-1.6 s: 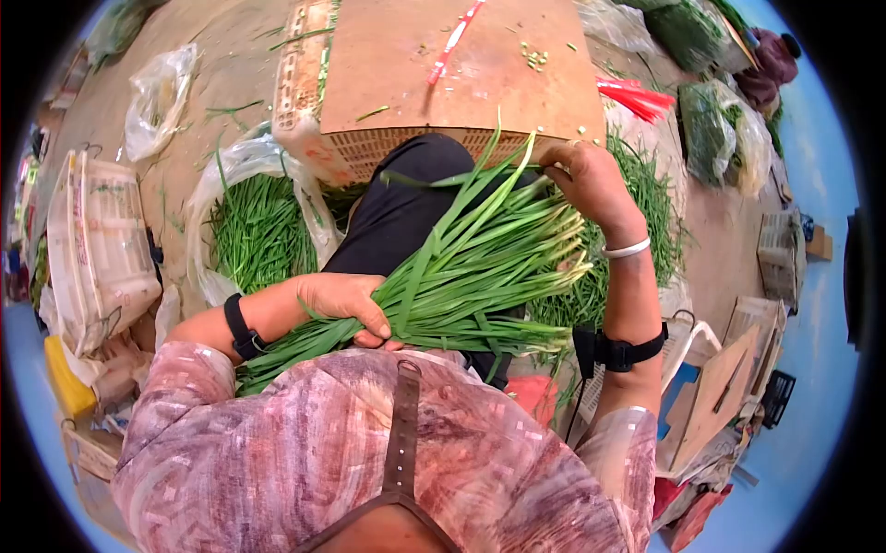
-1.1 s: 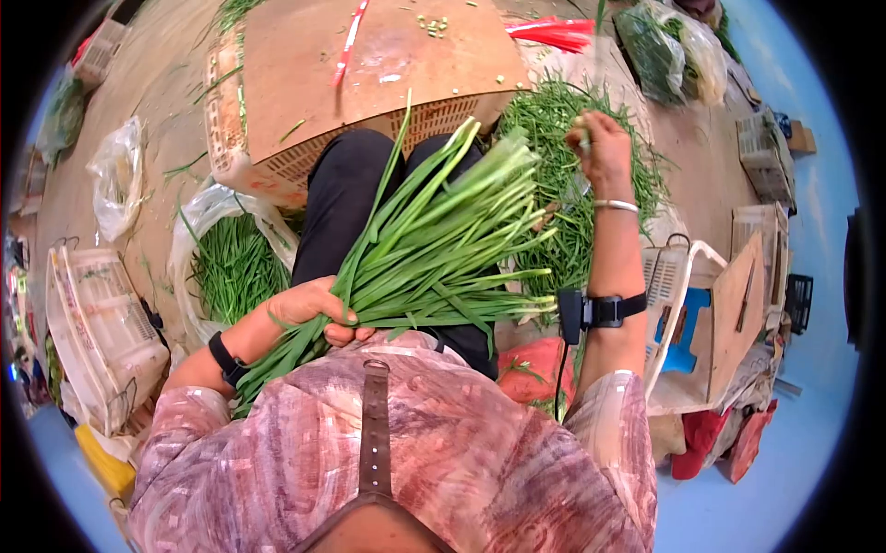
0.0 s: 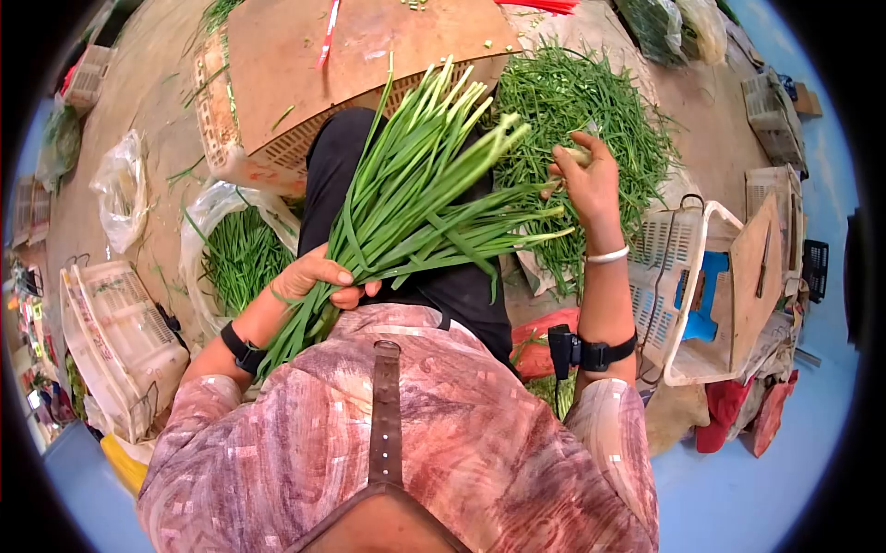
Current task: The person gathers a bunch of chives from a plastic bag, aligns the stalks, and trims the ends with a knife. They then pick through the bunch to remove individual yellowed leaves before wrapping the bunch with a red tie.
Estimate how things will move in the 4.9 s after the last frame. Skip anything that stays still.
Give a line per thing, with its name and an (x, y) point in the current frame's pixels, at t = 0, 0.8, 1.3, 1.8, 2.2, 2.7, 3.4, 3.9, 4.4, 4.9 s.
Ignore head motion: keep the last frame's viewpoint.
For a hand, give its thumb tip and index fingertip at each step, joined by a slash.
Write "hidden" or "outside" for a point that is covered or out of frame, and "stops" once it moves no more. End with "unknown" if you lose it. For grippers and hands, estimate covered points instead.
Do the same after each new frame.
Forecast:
bunch of green chives: (393, 214) (407, 211) (403, 212) (405, 212) (414, 214) (407, 214) (394, 217) stops
left hand: (346, 275)/(383, 248) (350, 274)/(382, 256) (349, 268)/(381, 259) (357, 281)/(386, 260) (352, 267)/(386, 259) (346, 274)/(379, 267) (343, 270)/(375, 268) (348, 270)/(378, 260) (348, 272)/(383, 256) (354, 280)/(384, 253)
right hand: (555, 147)/(566, 137) (405, 323)/(389, 307) (529, 183)/(524, 169) (530, 171)/(528, 158) (542, 187)/(535, 173) (637, 161)/(633, 155) (510, 216)/(509, 205) (621, 184)/(621, 181) (519, 181)/(520, 174) (613, 168)/(612, 170)

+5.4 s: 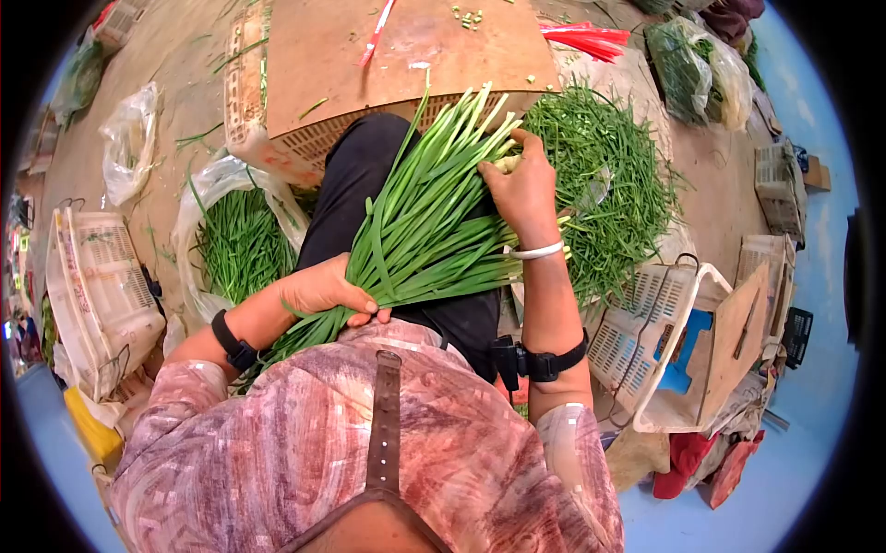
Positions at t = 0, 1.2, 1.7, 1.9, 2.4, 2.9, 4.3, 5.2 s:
bunch of green chives: (415, 242) (433, 240) (425, 245) (424, 245) (421, 247) (433, 245) (405, 283) (750, 127)
left hand: (377, 308)/(402, 279) (379, 308)/(406, 286) (379, 314)/(405, 291) (383, 314)/(408, 292) (382, 316)/(404, 300) (385, 314)/(410, 293) (385, 336)/(393, 338) outside
right hand: (489, 160)/(519, 133) (526, 185)/(541, 173) (484, 297)/(488, 305) (595, 232)/(597, 223) (464, 197)/(470, 185) (648, 200)/(655, 197) (432, 270)/(420, 202) (707, 106)/(709, 68)

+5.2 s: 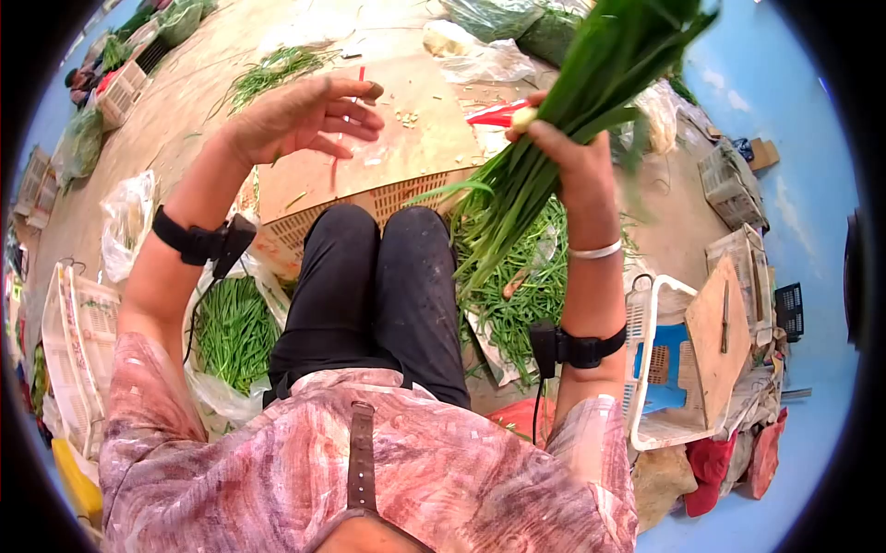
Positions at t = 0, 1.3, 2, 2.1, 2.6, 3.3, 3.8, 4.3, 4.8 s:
bunch of green chives: (574, 118) (364, 141) (371, 141) (366, 139) (371, 133) stops
left hand: (325, 71)/(379, 90) (355, 169)/(403, 164) (394, 204)/(408, 191) (384, 200)/(401, 185) (394, 191)/(411, 194) (377, 186)/(414, 184) (373, 190)/(396, 185) (384, 191)/(401, 188) (391, 193)/(406, 192)
right hand: (531, 121)/(535, 96) (424, 124)/(437, 128) (377, 181)/(389, 173) (382, 183)/(392, 178) (343, 212)/(343, 203) (418, 163)/(420, 156) (402, 173)/(405, 175) (393, 176)/(397, 173) (394, 197)/(393, 192)

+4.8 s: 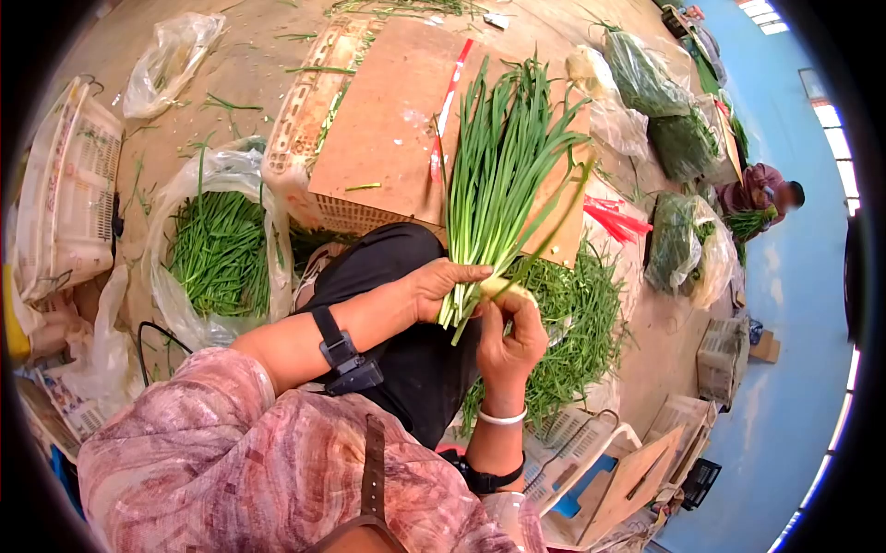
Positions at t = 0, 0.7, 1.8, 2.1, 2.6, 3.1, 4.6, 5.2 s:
bunch of green chives: (498, 187) (496, 199) (504, 199) (533, 229) (624, 114) (629, 139) (470, 346) (438, 335)
left hand: (482, 265)/(495, 269) (492, 284)/(496, 279) (490, 285)/(496, 277) (486, 329)/(496, 316) (600, 176)/(623, 97) (617, 175)/(608, 146) (305, 350)/(313, 334) (299, 348)/(303, 334)
right hand: (492, 297)/(496, 293) (525, 225)/(531, 200) (569, 274)/(561, 274) (553, 249)/(500, 215) (560, 142)/(573, 118) (564, 143)/(584, 133) (564, 365)/(558, 356) (571, 387)/(572, 388)

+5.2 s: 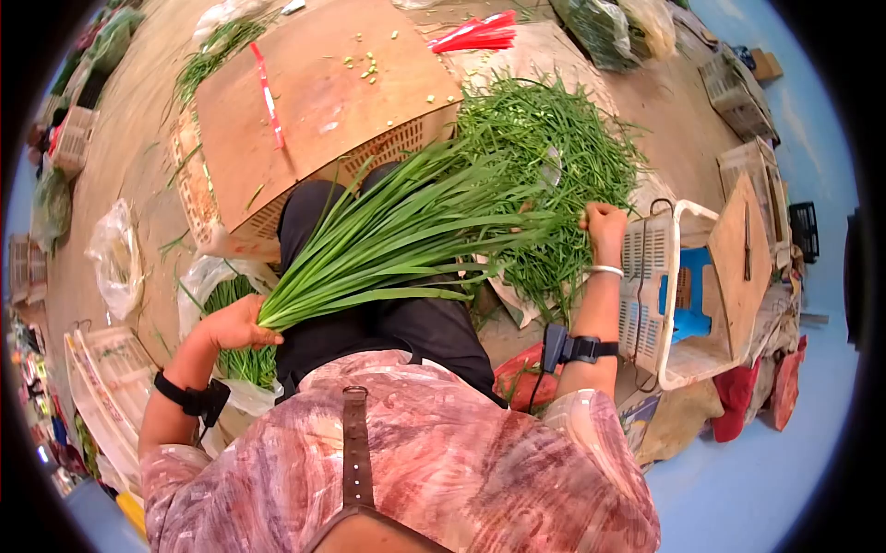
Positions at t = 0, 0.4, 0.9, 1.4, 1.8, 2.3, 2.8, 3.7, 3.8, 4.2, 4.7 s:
bunch of green chives: (388, 246) (389, 226) (374, 245) (287, 41) (277, 73) (270, 78) (264, 88) (225, 140) stops
left hand: (283, 339)/(281, 327) (271, 338)/(274, 321) (242, 314)/(239, 291) (216, 126)/(216, 98) (251, 74)/(232, 63) (268, 80)/(258, 70) (261, 69)/(250, 57) (253, 368)/(231, 370) (251, 374)/(228, 376) (259, 372)/(234, 369) (258, 377)/(240, 380)
right hand: (583, 201)/(587, 202) (322, 313)/(278, 230) (332, 274)/(297, 235) (265, 56)/(260, 55) (284, 87)/(282, 69) (287, 85)/(275, 65) (284, 98)/(269, 72) (275, 90)/(251, 67) (285, 97)/(265, 76) (311, 115)/(304, 94) (269, 145)/(262, 131)

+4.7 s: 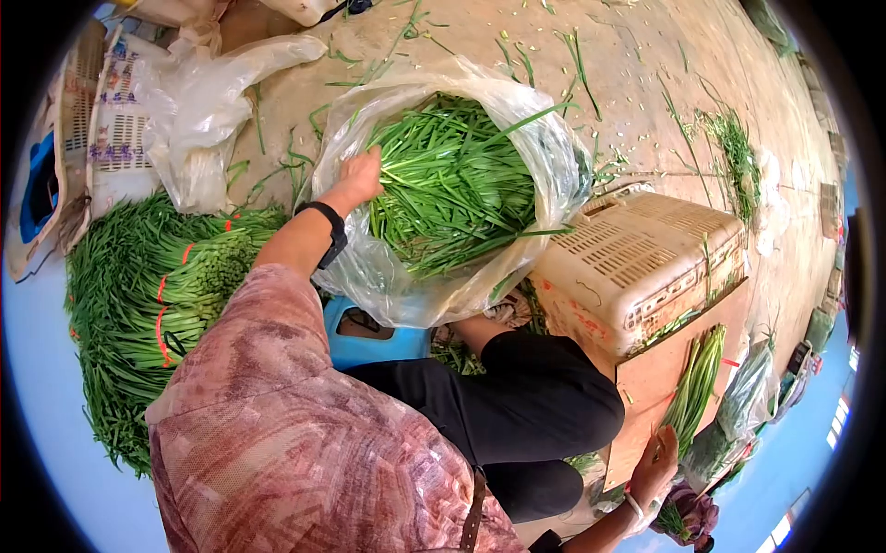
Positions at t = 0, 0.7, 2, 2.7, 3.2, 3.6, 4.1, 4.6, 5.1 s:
bunch of green chives: (415, 166) (406, 187) (422, 187) (415, 185) (424, 182) (446, 169) (439, 178) (470, 162) (452, 165)
left hand: (379, 187)/(373, 150) (411, 167)/(379, 166) (406, 191)/(398, 186) (441, 122)/(419, 153) (447, 99)/(447, 159) (427, 171)/(415, 144) (433, 200)/(430, 181) (396, 241)/(389, 212) (432, 215)/(409, 144)
right hand: (655, 435)/(669, 423) (643, 431)/(654, 416) (601, 365)/(620, 335) (403, 203)/(434, 134) (421, 194)/(427, 140) (437, 167)/(443, 148) (429, 175)/(431, 156) (456, 159)/(457, 138) (443, 163)/(441, 145)

